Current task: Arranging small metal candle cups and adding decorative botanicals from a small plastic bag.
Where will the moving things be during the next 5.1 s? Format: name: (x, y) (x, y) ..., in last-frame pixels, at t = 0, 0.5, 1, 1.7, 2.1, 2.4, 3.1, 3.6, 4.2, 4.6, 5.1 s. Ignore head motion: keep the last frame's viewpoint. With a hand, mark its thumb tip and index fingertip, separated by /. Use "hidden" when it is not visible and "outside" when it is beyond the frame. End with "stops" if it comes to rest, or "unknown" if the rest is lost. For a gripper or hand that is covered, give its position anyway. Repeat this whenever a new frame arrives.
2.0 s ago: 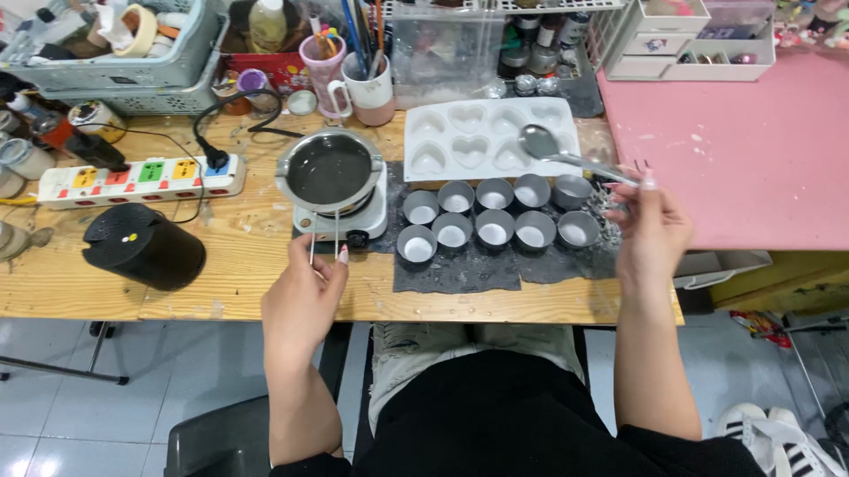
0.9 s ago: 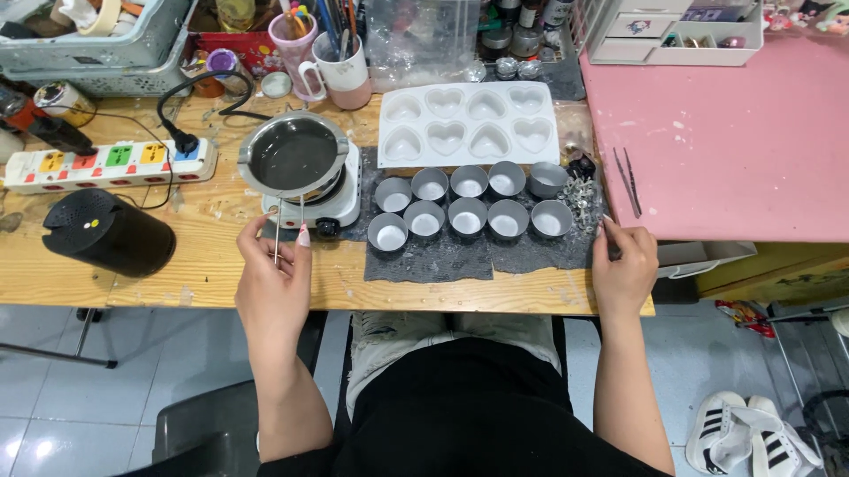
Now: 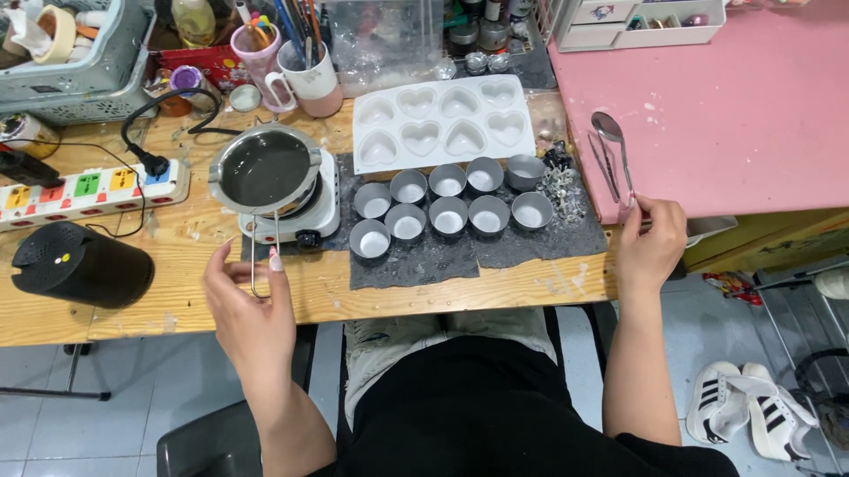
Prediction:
small clear zip bag: (547, 117) (547, 117) (547, 117) (541, 112) (520, 97) (471, 125) (471, 147) (482, 166) (480, 149) (479, 143) (483, 140)
left hand: (279, 260)/(227, 246) (288, 252)/(246, 244) (475, 206)/(468, 178) (510, 159)/(488, 145) (509, 131)/(485, 123) (478, 114)/(478, 95) (492, 156)/(473, 119) (510, 178)/(489, 133) (487, 140)/(472, 144) (478, 138)/(474, 141) (482, 142)/(467, 132)
right hand: (635, 205)/(636, 205) (629, 211)/(636, 197) (566, 155)/(569, 138) (552, 129)/(556, 123) (532, 126)/(530, 115) (497, 171)/(490, 156) (489, 138)/(496, 145) (503, 147)/(494, 156) (486, 140)/(477, 142) (489, 139)/(483, 150) (506, 131)/(505, 135)

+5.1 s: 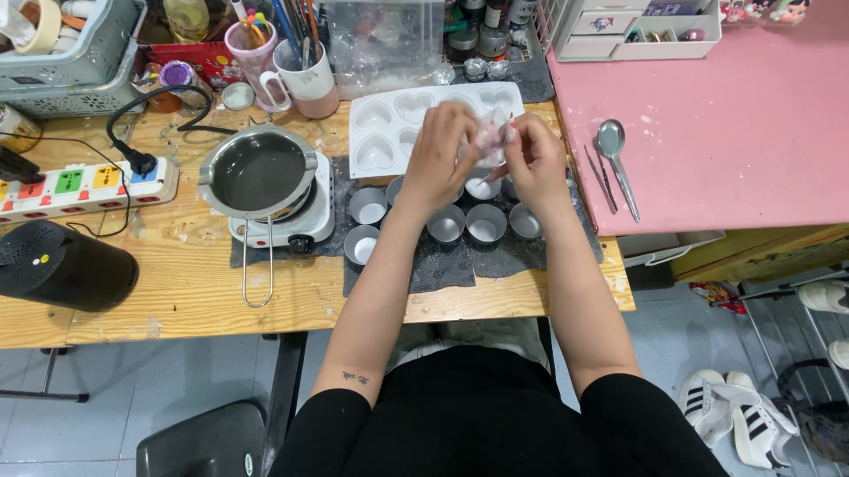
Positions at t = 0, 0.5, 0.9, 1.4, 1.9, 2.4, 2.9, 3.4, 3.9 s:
left hand: (485, 142)/(470, 132) (497, 163)/(481, 113) (497, 169)/(488, 116) (496, 171)/(486, 119) (497, 170)/(487, 118) (496, 170)/(489, 115) stops
right hand: (509, 132)/(508, 136) (539, 116)/(540, 113) (550, 159)/(553, 139) (536, 159)/(535, 150) (549, 145)/(551, 137) (508, 142)/(505, 137) (536, 133)/(531, 126) (522, 127)/(539, 99) (525, 157)/(531, 147)

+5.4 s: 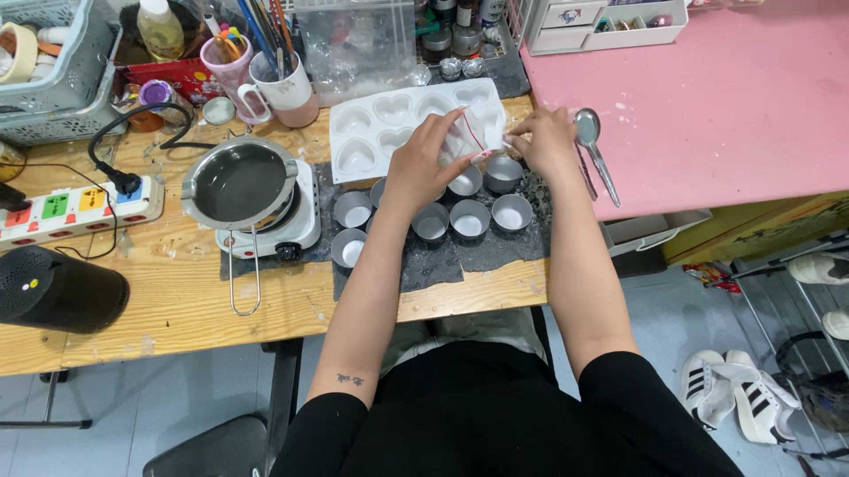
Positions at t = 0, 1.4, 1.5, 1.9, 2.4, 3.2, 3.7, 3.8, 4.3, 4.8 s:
small clear zip bag: (464, 138) (459, 139) (460, 137) (462, 138) (456, 138) (451, 132) stops
left hand: (476, 161)/(462, 108) (471, 162)/(457, 109) (471, 161)/(456, 109) (470, 159)/(456, 108) (470, 158)/(455, 110) (467, 151)/(448, 99) (462, 138)/(442, 100) stops
right hand: (508, 143)/(514, 137) (504, 115)/(507, 101) (505, 112)/(505, 95) (508, 102)/(510, 90) (502, 98)/(506, 98) (467, 125)/(472, 109) (468, 118)/(466, 92) (463, 115)/(462, 88) (526, 110)/(527, 113) (499, 128)/(502, 118)

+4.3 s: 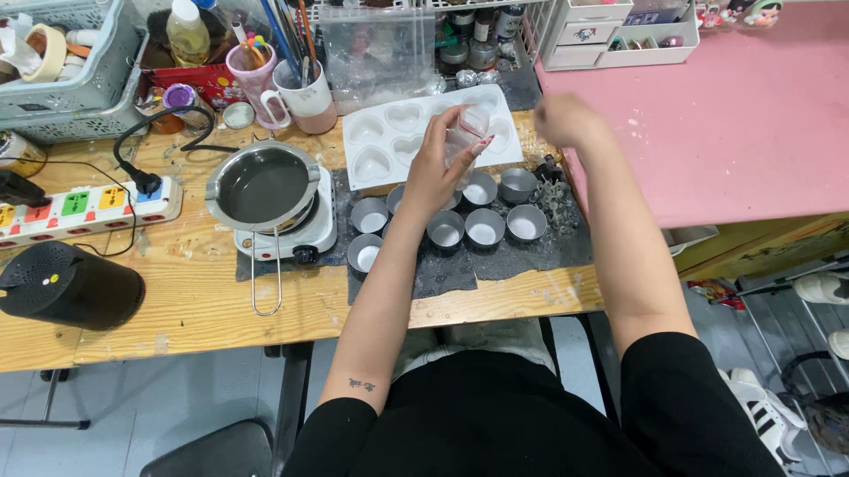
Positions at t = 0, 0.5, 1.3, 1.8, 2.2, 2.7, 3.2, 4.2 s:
right hand: (541, 124)/(542, 127) (514, 140)/(517, 131) (522, 135)/(530, 132) (502, 133)/(493, 108) (538, 161)/(536, 150) (532, 164)/(538, 152) (534, 164)/(538, 153) (531, 164)/(532, 156)

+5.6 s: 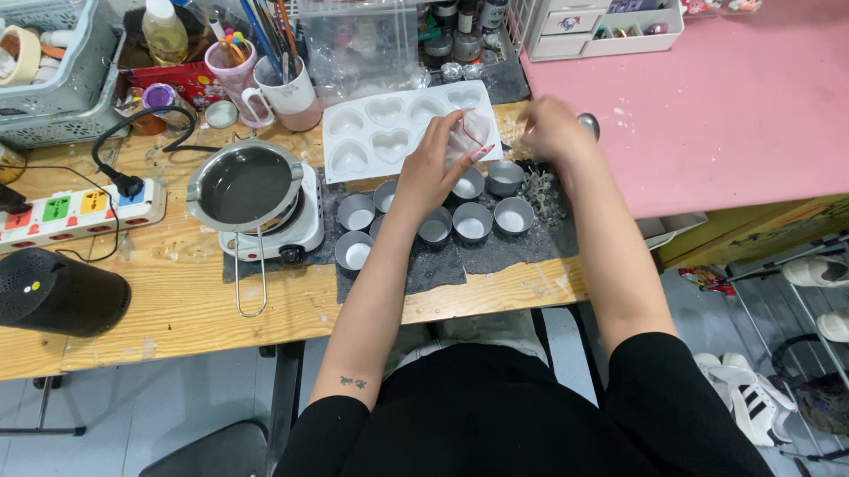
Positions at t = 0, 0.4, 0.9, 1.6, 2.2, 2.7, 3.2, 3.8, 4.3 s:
small black wax piece: hidden hidden hidden hidden hidden hidden hidden (518, 161) (487, 134)
right hand: (519, 141)/(519, 123) (505, 150)/(508, 136) (493, 125)/(487, 114) (527, 168)/(522, 158) (532, 157)/(529, 150) (496, 128)/(494, 114) (533, 159)/(528, 145) (526, 168)/(527, 157) (500, 135)/(502, 125)

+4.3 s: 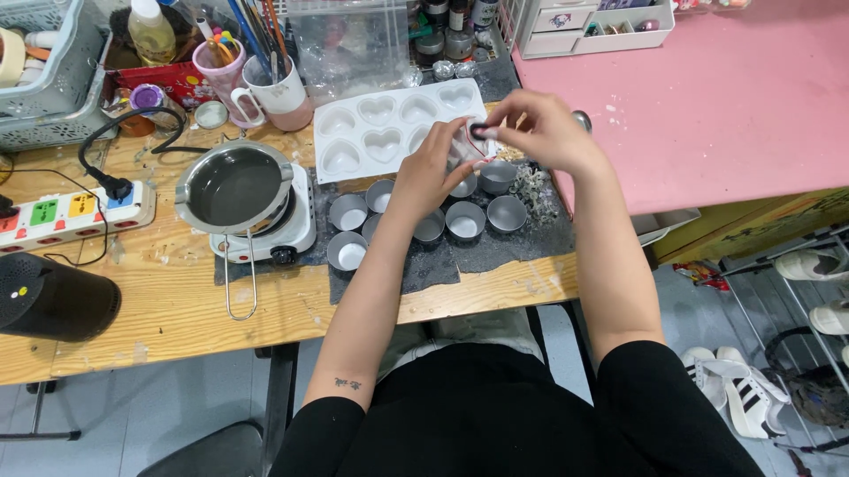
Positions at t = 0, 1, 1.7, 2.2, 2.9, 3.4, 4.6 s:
right hand: (490, 132)/(492, 122) (522, 153)/(531, 141) (510, 115)/(513, 107) (511, 120)/(508, 106) (552, 176)/(544, 168) (558, 158)/(559, 148) (552, 185)/(545, 174)

